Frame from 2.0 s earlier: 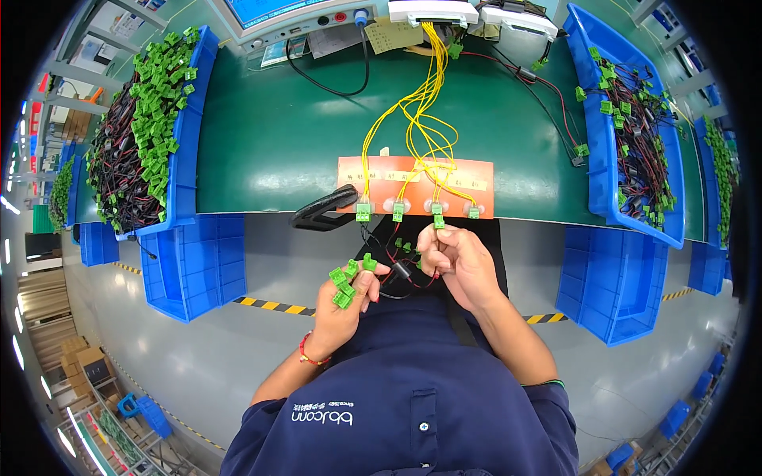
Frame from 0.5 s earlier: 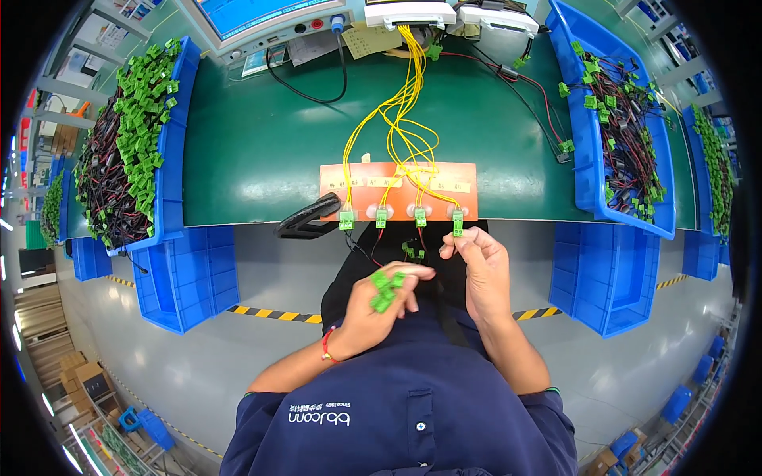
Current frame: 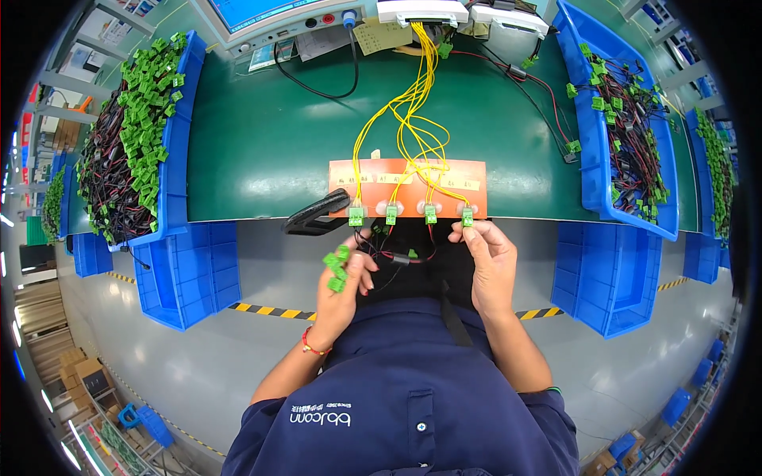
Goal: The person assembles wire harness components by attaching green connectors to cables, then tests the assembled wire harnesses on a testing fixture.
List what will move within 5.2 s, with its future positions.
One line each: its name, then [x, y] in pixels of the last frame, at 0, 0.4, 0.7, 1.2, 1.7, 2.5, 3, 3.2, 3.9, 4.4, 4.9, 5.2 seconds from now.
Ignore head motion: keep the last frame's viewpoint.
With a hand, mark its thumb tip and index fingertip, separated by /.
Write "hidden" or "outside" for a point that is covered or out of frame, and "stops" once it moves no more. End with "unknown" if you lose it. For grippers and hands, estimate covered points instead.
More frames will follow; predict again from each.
bunch of wire harnesses with green connectors: [338, 269] [370, 264] [364, 261] [322, 245] [345, 240] [47, 366] [109, 115] hidden hidden hidden hidden hidden
wire harness with green connectors: [401, 258] [411, 276] [404, 273] [404, 264] [396, 284] hidden hidden hidden hidden hidden hidden hidden
wire harness with green connectors: hidden hidden hidden hidden hidden hidden [666, 143] [722, 221] [432, 245] [413, 261] [402, 263] [398, 261]
left hand: [354, 255]/[359, 235] [395, 259]/[411, 270] [390, 257]/[403, 266] [343, 229]/[365, 219] [371, 230]/[388, 243] [38, 343]/[39, 321] [135, 78]/[121, 79] [136, 76]/[134, 73] [411, 262]/[426, 237] [404, 257]/[419, 261] [394, 234]/[407, 238] [393, 227]/[407, 230]
right hand: [467, 232]/[457, 231] [423, 287]/[408, 261] [493, 276]/[485, 270] [495, 272]/[485, 264] [441, 247]/[421, 231] [620, 127]/[624, 115] [683, 141]/[675, 134] unknown

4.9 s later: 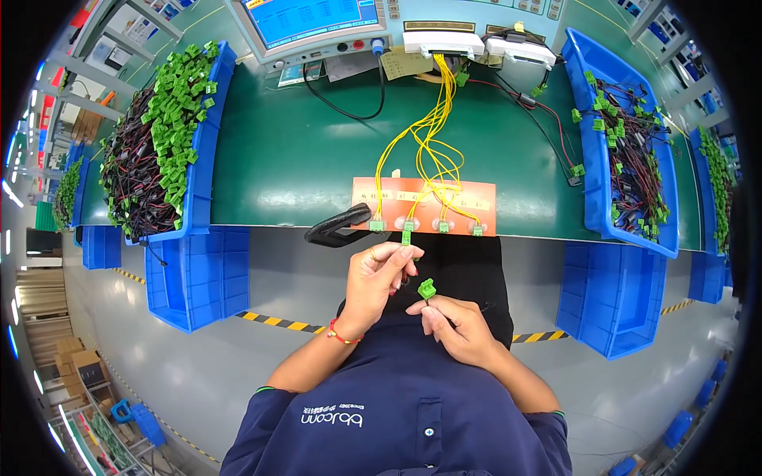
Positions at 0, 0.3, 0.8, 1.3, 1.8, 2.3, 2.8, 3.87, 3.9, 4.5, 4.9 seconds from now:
wire harness with green connectors: [416, 276] [412, 274] [400, 266] [396, 266] [403, 270] [405, 288] [404, 289] [404, 268] [405, 268] [416, 277] [409, 270]
left hand: [410, 248]/[422, 253] [409, 242]/[422, 246] [380, 248]/[394, 253] [375, 247]/[390, 249] [404, 275]/[413, 257] [383, 278]/[377, 262] [390, 279]/[400, 280] [438, 292]/[450, 289] [444, 292]/[455, 287] [442, 315]/[453, 300] [407, 302]/[408, 295]
right hand: [426, 313]/[416, 312] [423, 308]/[411, 311] [400, 301]/[401, 295] [419, 305]/[411, 307] [431, 273]/[412, 281] [464, 269]/[445, 270] [440, 254]/[415, 275] [462, 275]/[452, 259] [459, 283]/[449, 265] [476, 251]/[461, 251] [450, 291]/[453, 269]

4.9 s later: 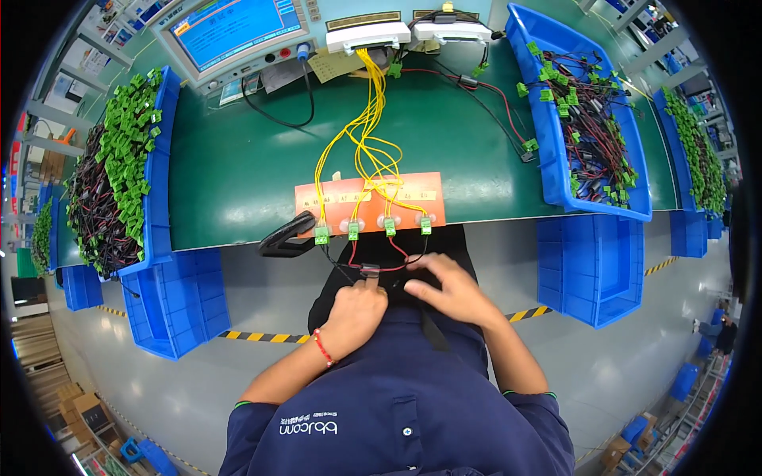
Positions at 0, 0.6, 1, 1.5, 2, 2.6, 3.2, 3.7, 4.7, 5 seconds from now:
wire harness with green connectors: [370, 270] [372, 265] [372, 266] [372, 285] [375, 330] [342, 298] [359, 302] [327, 275] [312, 277] [314, 281]
wire harness with green connectors: hidden hidden hidden hidden hidden [629, 125] [432, 297] [393, 295] [379, 269] [358, 273]
left hand: [373, 302]/[373, 295] [385, 299]/[388, 301] [354, 289]/[356, 288] [344, 245]/[362, 248] [357, 307]/[370, 311] [351, 293]/[370, 290] [389, 293]/[412, 266] [352, 260]/[375, 260] [348, 259]/[348, 247] [340, 264]/[352, 258]
right hand: [412, 286]/[413, 263] [432, 289]/[416, 291] [437, 297]/[425, 306] [403, 261]/[385, 247] [499, 302]/[485, 278] [634, 100]/[632, 98] [406, 313]/[431, 344] [410, 278]/[394, 277] [389, 274]/[384, 264] [365, 294]/[367, 285]

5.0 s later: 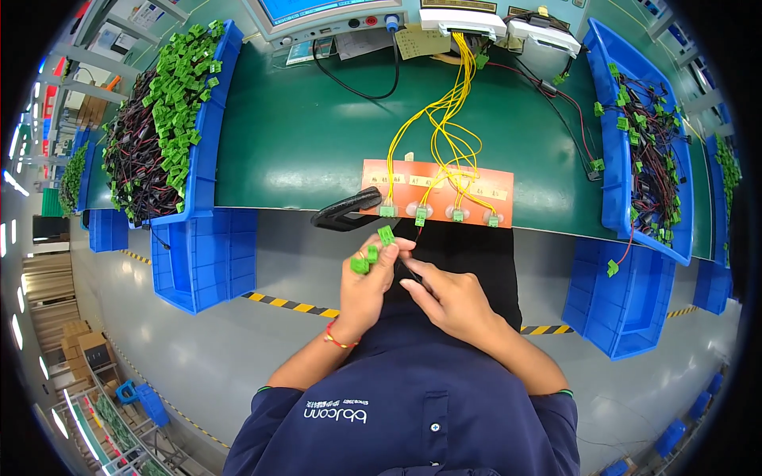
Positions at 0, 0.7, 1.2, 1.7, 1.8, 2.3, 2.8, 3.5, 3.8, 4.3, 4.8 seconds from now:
wire harness with green connectors: [364, 261] [360, 240] [414, 312] [418, 286] [403, 282] [384, 282] [395, 282] [413, 286] [360, 274] [408, 287] [388, 282]
wire harness with green connectors: [411, 259] [423, 247] [437, 263] [422, 249] [422, 245] [414, 246] [414, 252] [428, 262] [422, 259] [421, 241] [420, 244]
left hand: [395, 248]/[408, 243] [386, 227]/[402, 239] [447, 292]/[461, 265] [444, 277]/[445, 268] [430, 273]/[431, 267] [409, 272]/[409, 270] [421, 275]/[423, 271] [440, 275]/[454, 265] [378, 257]/[392, 258] [432, 283]/[443, 295] [412, 282]/[427, 283]
right hand: [413, 283]/[417, 274] [466, 261]/[468, 256] [489, 304]/[490, 280] [472, 258]/[457, 237] [460, 253]/[444, 235] [451, 235]/[427, 234] [454, 234]/[437, 235] [482, 249]/[468, 257] [485, 245]/[473, 267] [479, 249]/[467, 243] [497, 302]/[485, 297]

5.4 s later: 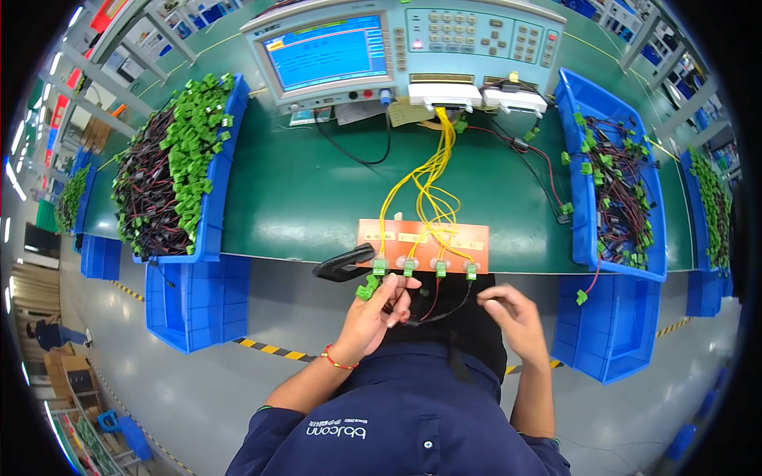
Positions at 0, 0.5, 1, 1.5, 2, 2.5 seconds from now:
wire harness with green connectors: [368, 288] [361, 314] [365, 326] [357, 326] [390, 330] [399, 333]
wire harness with green connectors: [417, 319] [412, 347] [392, 314] [385, 309] [412, 309] [415, 308]
wire harness with green connectors: hidden hidden [595, 235] [678, 246] [613, 309] [524, 295]
left hand: [388, 277]/[414, 285] [388, 313]/[396, 327] [392, 318]/[416, 328] [394, 315]/[414, 315] [423, 319]/[441, 310] [433, 318]/[449, 297]
right hand: [487, 307]/[483, 299] [437, 313]/[424, 330] [590, 211]/[599, 215] [689, 233]/[674, 230] [641, 308]/[630, 296] [507, 311]/[508, 298]

